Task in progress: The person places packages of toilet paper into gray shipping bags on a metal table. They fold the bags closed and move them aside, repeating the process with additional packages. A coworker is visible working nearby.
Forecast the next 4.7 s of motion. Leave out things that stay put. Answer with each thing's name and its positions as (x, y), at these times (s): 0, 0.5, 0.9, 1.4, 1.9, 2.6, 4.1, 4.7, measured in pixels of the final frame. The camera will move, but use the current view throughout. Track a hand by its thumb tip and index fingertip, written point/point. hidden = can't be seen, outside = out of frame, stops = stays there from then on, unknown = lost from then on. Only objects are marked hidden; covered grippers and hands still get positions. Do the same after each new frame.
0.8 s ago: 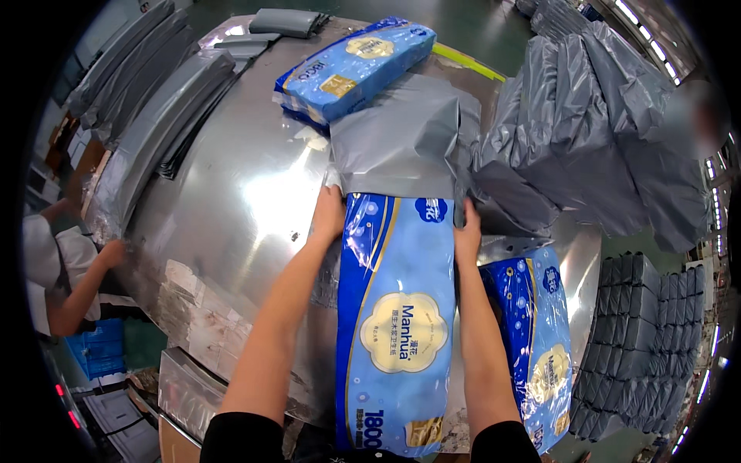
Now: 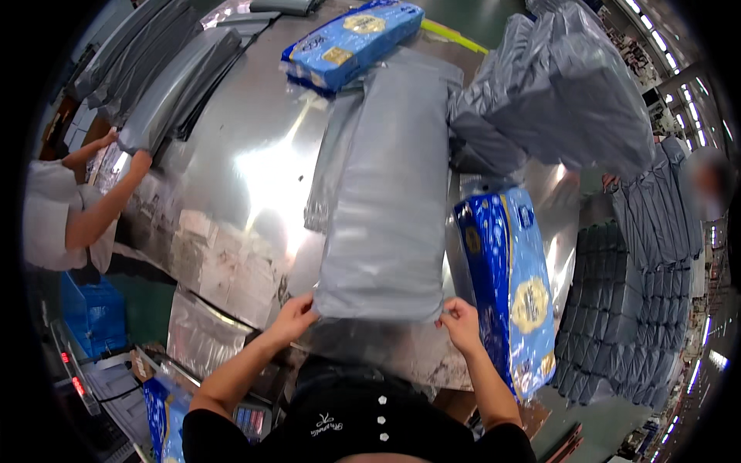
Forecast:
gray plastic shipping bag: (390, 191) (392, 215) (392, 222) (399, 233) (406, 206) (401, 187) (628, 195) (578, 201)
blue toilet paper package: (168, 422) (168, 422) (168, 422) (168, 422) (168, 422) (168, 422) (168, 422) (211, 307)
left hand: (322, 309)/(326, 308) (323, 329)/(319, 333) (325, 326)/(330, 326) (345, 322)/(357, 315) (352, 303)/(354, 294) (316, 259)/(313, 262) (579, 281)/(576, 254) (193, 280)/(187, 291)
right hand: (437, 315)/(438, 310) (355, 314)/(357, 306) (326, 327)/(327, 324) (448, 407)/(446, 400) (393, 312)/(390, 304) (434, 302)/(441, 299) (620, 251)/(618, 243) (274, 288)/(291, 265)

